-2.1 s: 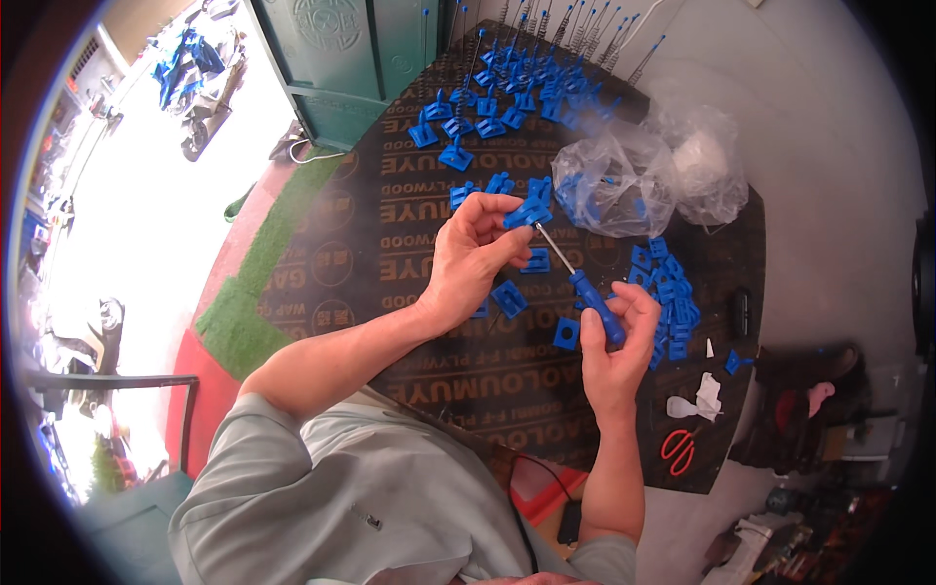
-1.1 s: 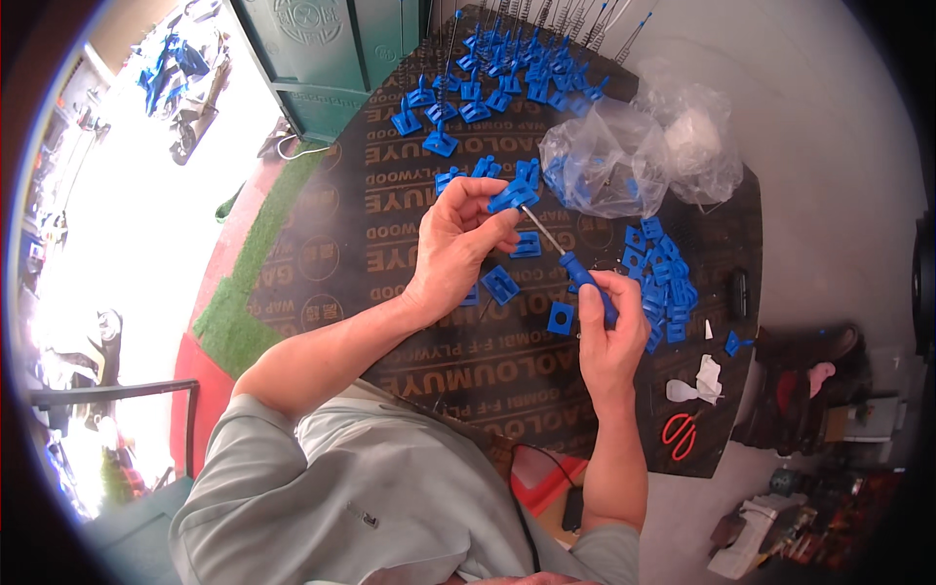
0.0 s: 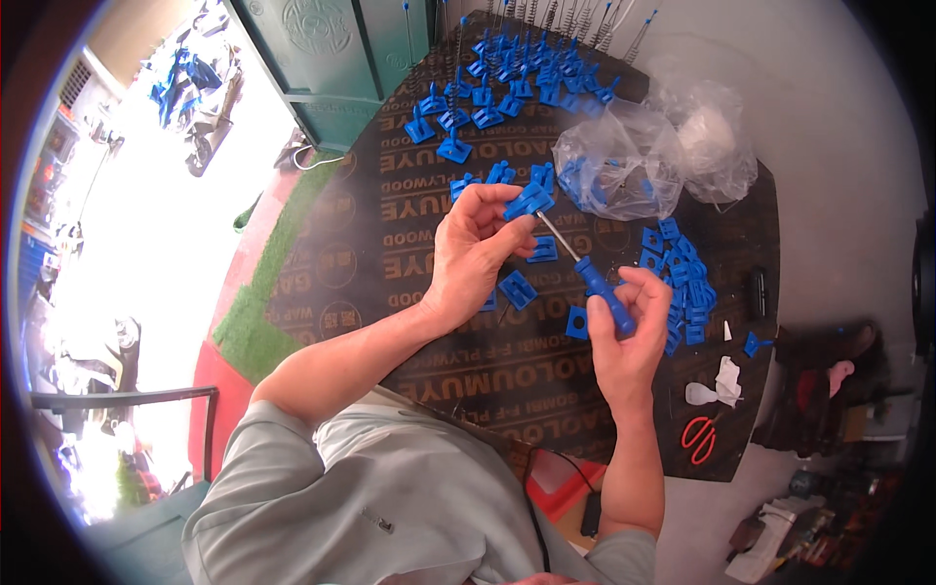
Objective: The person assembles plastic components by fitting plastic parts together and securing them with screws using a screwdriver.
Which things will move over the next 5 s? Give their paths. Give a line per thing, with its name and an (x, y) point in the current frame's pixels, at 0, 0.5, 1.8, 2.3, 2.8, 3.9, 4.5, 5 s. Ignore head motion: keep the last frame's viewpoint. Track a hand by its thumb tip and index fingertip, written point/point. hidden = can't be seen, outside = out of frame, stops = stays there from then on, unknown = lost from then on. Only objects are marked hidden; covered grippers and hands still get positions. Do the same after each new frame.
blue-handled screwdriver: (586, 269) (592, 268) (593, 271) (589, 270) (593, 271) (607, 281) (607, 280) (599, 278)
blue plastic bracket with pivot stem: (528, 202) (531, 203) (533, 213) (530, 210) (533, 212) (539, 225) (539, 211) (543, 211)
left hand: (528, 221)/(518, 196) (517, 209)/(518, 198) (510, 203)/(522, 202) (506, 205)/(515, 198) (513, 206)/(520, 199) (534, 248)/(522, 188) (525, 218)/(524, 176) (525, 210)/(540, 198)
right hand: (601, 297)/(618, 273) (601, 294)/(618, 280) (604, 296)/(626, 280) (600, 297)/(617, 280) (614, 292)/(621, 279) (623, 290)/(613, 285) (615, 300)/(624, 283) (609, 299)/(620, 275)

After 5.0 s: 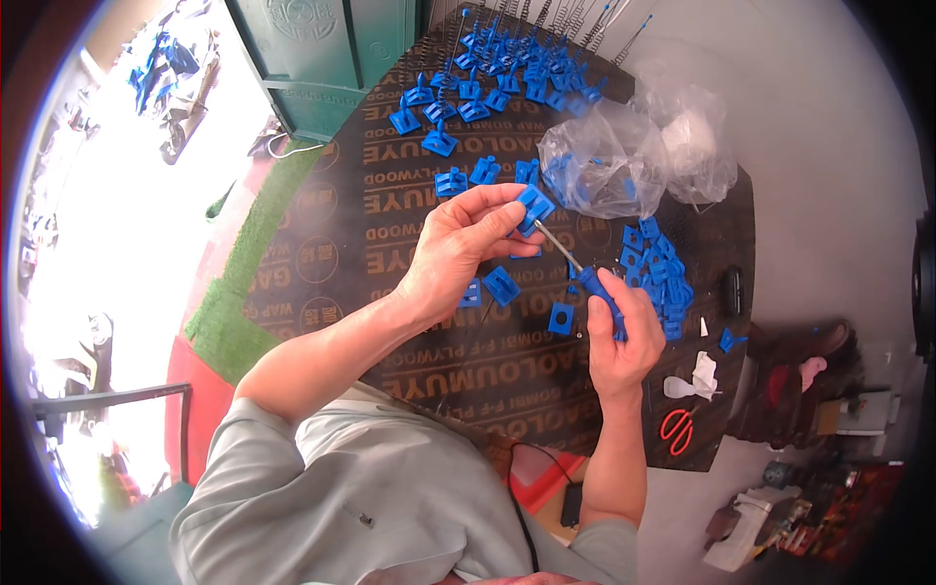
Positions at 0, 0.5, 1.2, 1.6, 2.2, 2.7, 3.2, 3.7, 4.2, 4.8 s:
blue-handled screwdriver: (585, 275) (575, 278) (572, 279) (572, 279) (568, 308) (575, 302) (584, 299) (602, 282) (600, 275) (569, 291)
blue plastic bracket with pivot stem: (532, 208) (525, 208) (521, 211) (523, 210) (545, 249) (555, 286) (558, 305) (562, 300) (543, 247) (519, 233)
left hand: (515, 206)/(529, 195) (511, 209)/(521, 195) (509, 210)/(517, 195) (510, 212)/(519, 198) (531, 243)/(538, 233) (547, 275)/(560, 266) (553, 295)/(560, 289) (557, 293)/(567, 280) (526, 228)/(548, 228) (505, 209)/(523, 212)
right hand: (594, 296)/(607, 272) (580, 296)/(595, 271) (578, 295)/(583, 270) (580, 294)/(581, 271) (532, 310)/(571, 269) (547, 299)/(570, 274) (568, 293)/(575, 291) (582, 280)/(575, 287) (590, 284)/(592, 265) (561, 302)/(570, 271)

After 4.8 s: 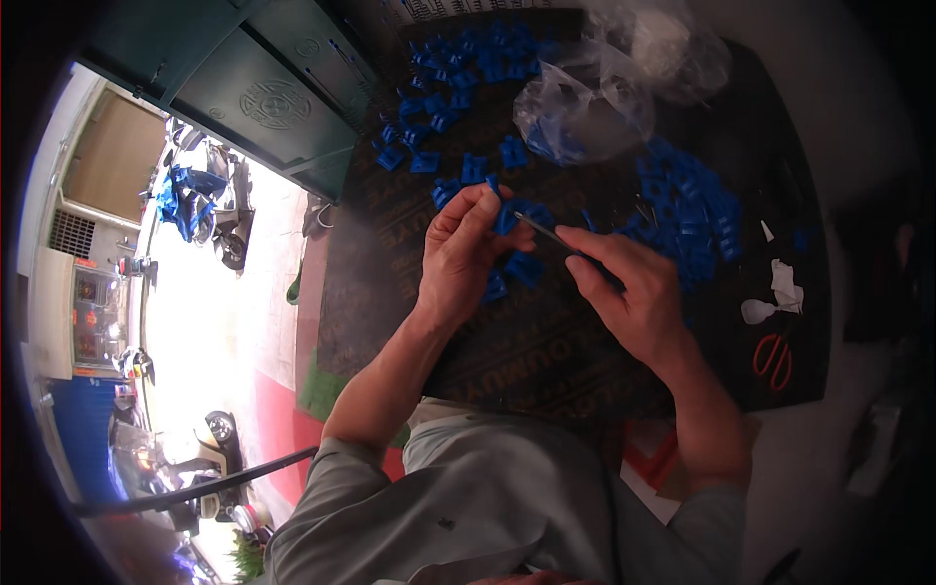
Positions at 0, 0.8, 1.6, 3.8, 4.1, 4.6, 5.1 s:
blue-handled screwdriver: (575, 250) (576, 242) (572, 235) (631, 230) (630, 227) (616, 238) (621, 235)
blue plastic bracket with pivot stem: (506, 214) (511, 205) (516, 203) (592, 257) (589, 251) (582, 260) (585, 260)
left hand: (480, 198)/(502, 192) (498, 215)/(506, 186) (508, 213)/(513, 174) (581, 267)/(599, 235) (592, 277)/(597, 231) (589, 287)/(585, 247) (598, 294)/(591, 236)
right hand: (572, 264)/(565, 230) (577, 258)/(572, 224) (582, 259)/(569, 227) (610, 240)/(604, 227) (611, 238)/(605, 227) (597, 248)/(594, 243) (600, 240)/(597, 233)

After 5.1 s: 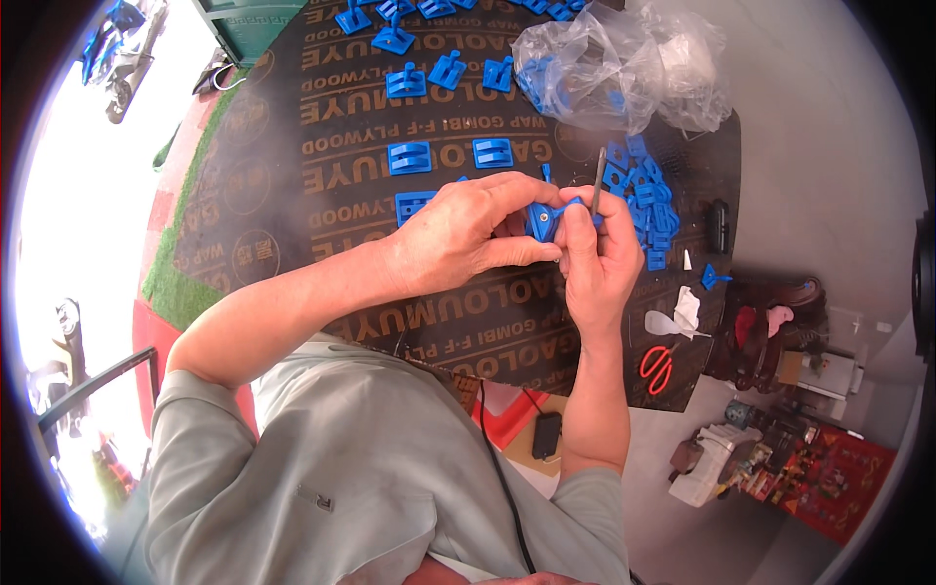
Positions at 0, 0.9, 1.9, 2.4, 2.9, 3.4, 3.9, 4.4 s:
blue-handled screwdriver: (594, 214) (592, 219) (567, 228) (566, 233) (582, 227) stops
blue plastic bracket with pivot stem: (544, 221) (540, 218) (529, 206) (533, 210) (543, 203) (539, 206) (535, 213) (533, 213)
left hand: (547, 261)/(558, 199) (541, 258)/(553, 194) (523, 223)/(536, 202) (525, 222)/(534, 211) (537, 227)/(532, 195) (527, 236)/(545, 189) (525, 242)/(543, 205) (522, 240)/(543, 205)
right hand: (573, 209)/(565, 198) (563, 215)/(562, 207) (533, 222)/(554, 203) (532, 229)/(551, 203) (542, 225)/(567, 208) (547, 221)/(559, 211) (547, 221)/(554, 217) unknown

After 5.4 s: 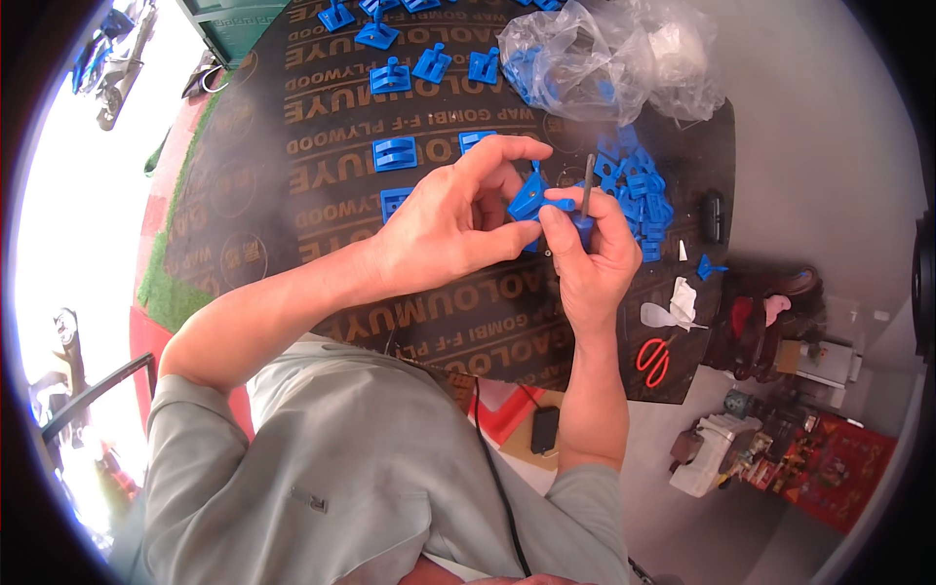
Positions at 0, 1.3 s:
left hand: (528, 231)/(540, 163) (526, 191)/(548, 186)
right hand: (541, 212)/(549, 200) (568, 208)/(560, 193)

